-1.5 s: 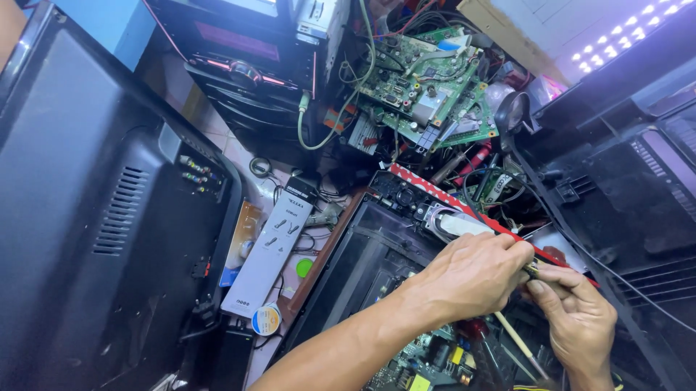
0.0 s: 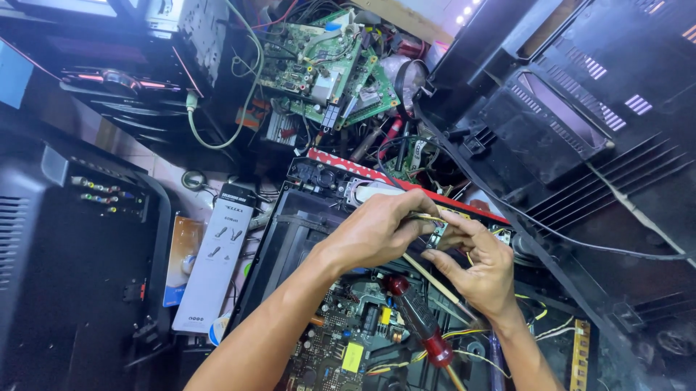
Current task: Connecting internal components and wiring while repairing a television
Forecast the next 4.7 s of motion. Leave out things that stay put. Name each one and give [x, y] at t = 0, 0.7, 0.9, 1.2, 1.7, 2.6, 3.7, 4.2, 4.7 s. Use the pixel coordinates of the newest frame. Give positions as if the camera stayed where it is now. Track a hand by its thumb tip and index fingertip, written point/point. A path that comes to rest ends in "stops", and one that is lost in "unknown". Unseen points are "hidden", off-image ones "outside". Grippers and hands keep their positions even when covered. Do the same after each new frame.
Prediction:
small green circuit board with wires: [436, 232] [439, 227] [438, 229] [437, 226] [439, 216] [433, 221] hidden hidden [452, 233]
small black plastic bracket: [434, 240] [449, 232] [449, 232] [449, 230] [444, 225] [452, 233] hidden hidden [460, 241]
left hand: [428, 224]/[433, 218] [429, 236]/[435, 234] [426, 236]/[432, 239] [426, 233]/[434, 234] [424, 223]/[432, 212] [445, 269]/[423, 244] [435, 239]/[419, 247] [436, 229]/[427, 221] [447, 243]/[446, 219]
right hand: [427, 252]/[445, 211] [434, 246]/[460, 215] [435, 242]/[462, 216] [441, 239]/[462, 219] [446, 231]/[462, 221] [452, 237]/[467, 232] [460, 264]/[460, 257] [454, 242]/[464, 237] [453, 248]/[469, 239]

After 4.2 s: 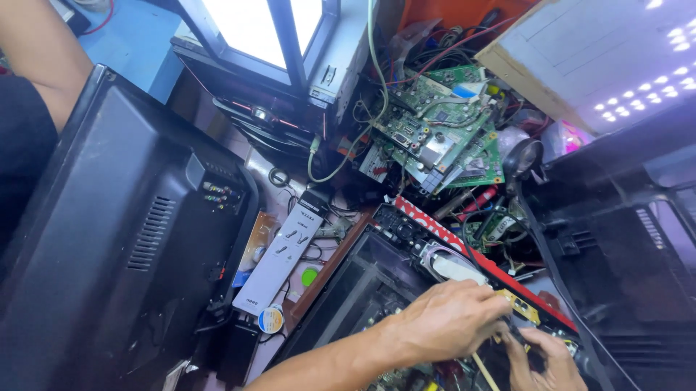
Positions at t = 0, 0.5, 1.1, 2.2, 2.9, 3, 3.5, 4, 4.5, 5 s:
small green circuit board with wires: hidden [510, 324] [498, 316] [492, 310] [476, 248] stops
small black plastic bracket: hidden [523, 344] [511, 335] [510, 331] [525, 341] [524, 342] [517, 350] stops
left hand: [502, 325]/[495, 312] [510, 344]/[516, 320] [370, 259]/[394, 243] [371, 249]/[388, 237] [364, 250]/[381, 243] [370, 253]/[378, 250] [511, 355]/[523, 345] [508, 355]/[516, 341] [503, 353]/[510, 344] [501, 350]/[513, 346]
right hand: [511, 331]/[524, 329] [511, 343]/[531, 343] [507, 344]/[525, 340] [512, 344]/[527, 341] [517, 349]/[538, 342] [516, 353]/[534, 348] [506, 362]/[527, 357] [499, 360]/[522, 355] stops

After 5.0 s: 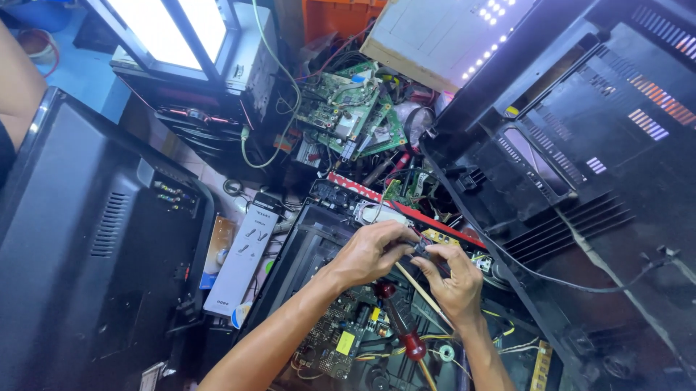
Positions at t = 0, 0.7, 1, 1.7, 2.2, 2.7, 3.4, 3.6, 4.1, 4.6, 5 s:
small black plastic bracket: [421, 250] hidden hidden [372, 237] [373, 240] [374, 237] [374, 244] [372, 241] [373, 242] [374, 245] [358, 230]
left hand: [409, 247]/[416, 242] [408, 251]/[408, 245] [403, 247]/[404, 240] [362, 238]/[372, 228] [365, 239]/[374, 232] [366, 241]/[367, 224] [369, 243]/[373, 236] [364, 241]/[364, 233] [364, 242]/[368, 237] [366, 246]/[370, 248] [352, 226]/[355, 222]
right hand: [415, 262]/[428, 250] [408, 219]/[413, 208] [404, 206]/[404, 199] [375, 245]/[376, 234] [377, 244]/[381, 232] [383, 243]/[387, 233] [377, 248]/[385, 239] [378, 247]/[384, 242] [379, 246]/[385, 243] [381, 246]/[381, 242] [361, 237]/[358, 229]

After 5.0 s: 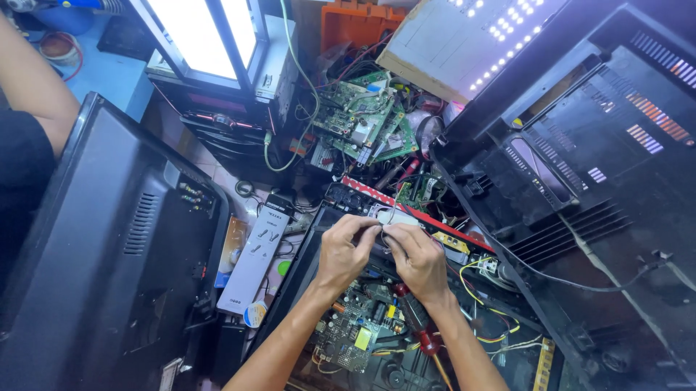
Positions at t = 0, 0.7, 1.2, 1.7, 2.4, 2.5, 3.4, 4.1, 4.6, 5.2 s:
small black plastic bracket: [382, 230] [339, 209] [345, 208] [345, 209] [340, 207] [339, 209] [338, 207] [336, 202] stops
left hand: [378, 226]/[380, 223] [331, 207]/[334, 203] [333, 204]/[333, 204] [337, 205]/[336, 206] [333, 203]/[335, 201] [328, 204]/[331, 203] [321, 210]/[330, 204] [321, 206]/[330, 200] [322, 203]/[326, 196] [323, 208]/[329, 201]
right hand: [384, 236]/[381, 229] [348, 214]/[345, 209] [355, 217]/[359, 210] [355, 217]/[356, 208] [347, 213]/[348, 207] [347, 213]/[349, 208] [346, 210]/[350, 206] [344, 207]/[348, 205] [349, 207]/[351, 202] [351, 208]/[352, 204]

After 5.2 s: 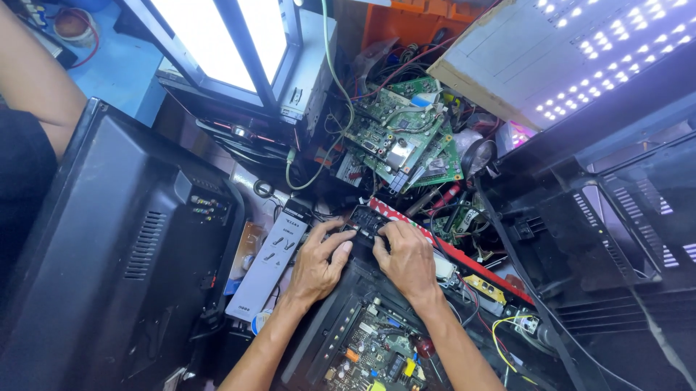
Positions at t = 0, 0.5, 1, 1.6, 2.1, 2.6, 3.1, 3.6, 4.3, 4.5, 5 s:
left hand: [348, 243]/[355, 233] [351, 244]/[357, 235] [351, 245]/[360, 237] [367, 236]/[347, 214] [364, 233]/[348, 217] [364, 234]/[345, 217] [367, 235]/[350, 217] [365, 234]/[348, 217] [359, 228]/[351, 217] stops
right hand: [379, 239]/[381, 236] [374, 240]/[378, 237] [373, 240]/[378, 237] [372, 240]/[377, 238] [380, 245]/[380, 239] [404, 251]/[392, 242] [377, 267]/[382, 250] stops

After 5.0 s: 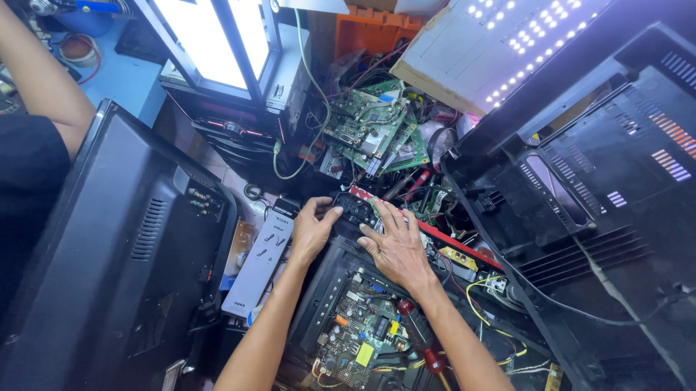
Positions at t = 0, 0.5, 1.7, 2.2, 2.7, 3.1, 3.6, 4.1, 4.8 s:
small green circuit board with wires: hidden [376, 204] [372, 211] [373, 211] [360, 212] [359, 219] [355, 222] [350, 224] [349, 223]
left hand: [341, 209]/[331, 201] [335, 206]/[331, 202] [333, 205]/[335, 201] [333, 205]/[338, 202] [344, 207]/[347, 202] [351, 215]/[354, 208] [346, 217]/[349, 207] [336, 218]/[341, 212] [336, 221]/[337, 215]
right hand: [358, 242]/[362, 230] [359, 241]/[363, 228] [382, 220]/[378, 225] [384, 219]/[379, 226] [370, 225]/[369, 219] [367, 228]/[366, 220] [366, 235]/[369, 231] [365, 237]/[367, 237] [365, 237]/[365, 236]

